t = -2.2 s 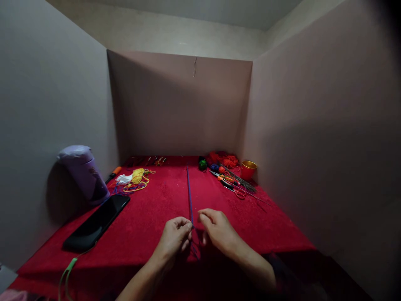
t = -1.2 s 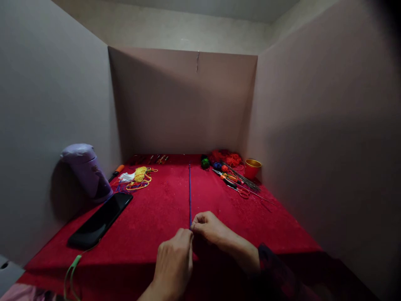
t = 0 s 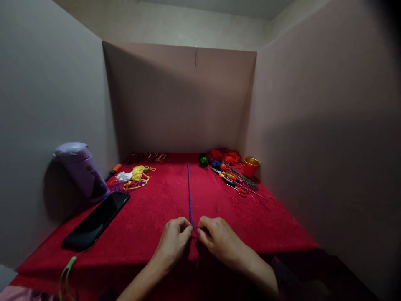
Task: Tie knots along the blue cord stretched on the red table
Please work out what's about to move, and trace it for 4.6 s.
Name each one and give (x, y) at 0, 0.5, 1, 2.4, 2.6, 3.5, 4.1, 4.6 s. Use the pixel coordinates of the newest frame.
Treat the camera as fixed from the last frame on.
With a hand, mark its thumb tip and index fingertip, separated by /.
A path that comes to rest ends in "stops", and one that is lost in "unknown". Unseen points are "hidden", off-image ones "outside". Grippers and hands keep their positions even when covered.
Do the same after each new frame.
left hand: (192, 227)/(192, 235) (196, 221)/(190, 229) (191, 225)/(190, 234) (190, 229)/(191, 237) (192, 227)/(192, 235) (194, 226)/(190, 234) (183, 238)/(188, 244) (188, 236)/(194, 236)
right hand: (202, 232)/(201, 238) (201, 229)/(198, 234) (194, 225)/(197, 231) (198, 232)/(198, 235) (201, 235)/(200, 242) (196, 226)/(196, 235) (194, 231)/(196, 235) (195, 234)/(197, 236)

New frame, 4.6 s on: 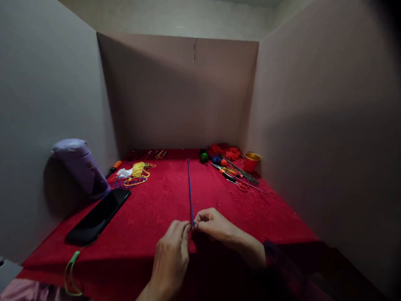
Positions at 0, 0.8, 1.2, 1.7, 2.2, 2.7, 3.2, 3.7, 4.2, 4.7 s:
left hand: (189, 230)/(195, 230) (194, 225)/(196, 232) (199, 220)/(195, 229) (197, 220)/(194, 231) (187, 228)/(192, 235) (195, 250)/(202, 256) (196, 225)/(198, 233) (197, 225)/(197, 233) (199, 221)/(194, 231) (198, 222)/(194, 233)
right hand: (196, 229)/(198, 230) (208, 232)/(205, 239) (201, 242)/(198, 248) (195, 222)/(196, 231) (198, 227)/(198, 231) (196, 228)/(196, 231) (201, 229)/(199, 231) (202, 245)/(198, 249) (202, 221)/(196, 222) (195, 222)/(194, 230)

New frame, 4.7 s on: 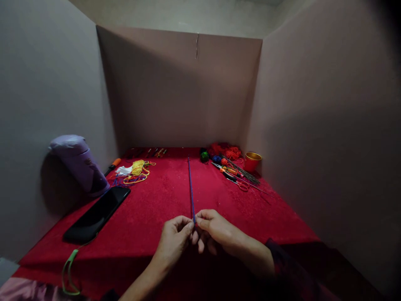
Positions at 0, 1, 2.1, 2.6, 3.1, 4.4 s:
left hand: (198, 221)/(194, 233) (189, 245)/(197, 246) (197, 230)/(196, 238) (201, 225)/(198, 233) (200, 225)/(195, 234) (195, 227)/(198, 237)
right hand: (196, 221)/(194, 229) (195, 227)/(197, 233) (204, 232)/(203, 236) (201, 256)/(196, 259) (199, 223)/(200, 236) (200, 234)/(200, 236)

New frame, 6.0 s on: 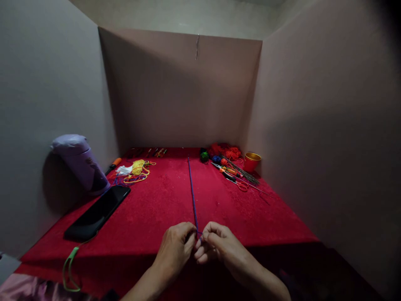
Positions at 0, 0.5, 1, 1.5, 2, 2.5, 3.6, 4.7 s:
left hand: (193, 233)/(197, 241) (201, 228)/(194, 234) (203, 229)/(197, 233) (203, 226)/(198, 231) (200, 225)/(194, 234) (193, 230)/(192, 238) (194, 229)/(196, 239) (200, 226)/(194, 235)
right hand: (203, 235)/(205, 240) (210, 247)/(208, 253) (211, 242)/(207, 248) (203, 244)/(198, 248) (200, 225)/(194, 229) (197, 229)/(199, 239) (199, 233)/(198, 238) (202, 248)/(198, 256)

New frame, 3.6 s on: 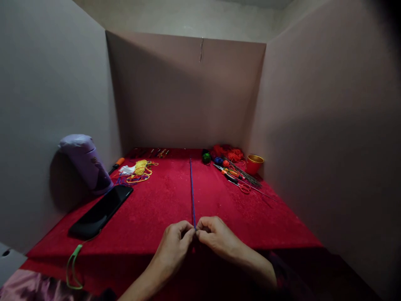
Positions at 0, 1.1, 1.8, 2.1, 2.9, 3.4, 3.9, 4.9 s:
left hand: (196, 230)/(198, 240) (202, 227)/(196, 236) (194, 232)/(193, 239) (185, 236)/(191, 241) (193, 231)/(198, 239) (196, 234)/(196, 244) (202, 236)/(195, 240) (196, 237)/(192, 243)
right hand: (201, 234)/(200, 239) (204, 249)/(200, 257) (197, 232)/(200, 241) (199, 234)/(199, 240) (198, 237)/(198, 241) (206, 241)/(202, 246) (201, 254)/(197, 260) (201, 225)/(202, 240)

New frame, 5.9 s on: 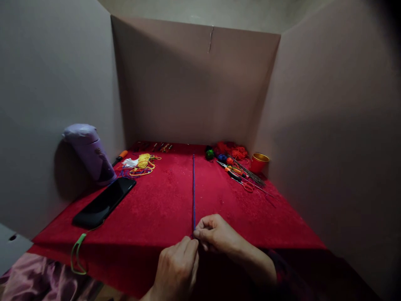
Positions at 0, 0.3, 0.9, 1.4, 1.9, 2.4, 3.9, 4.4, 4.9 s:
left hand: (194, 249)/(199, 258) (193, 229)/(198, 231) (197, 232)/(198, 241) (204, 232)/(199, 237) (202, 233)/(197, 238) (196, 234)/(196, 242) (197, 232)/(198, 243) (206, 232)/(200, 239) (200, 234)/(198, 242)
right hand: (197, 234)/(201, 242) (202, 235)/(201, 240) (208, 235)/(205, 241) (205, 246)/(201, 254) (203, 231)/(199, 239) (200, 232)/(203, 242) (207, 236)/(204, 242) (204, 248)/(201, 256) (203, 236)/(198, 242)

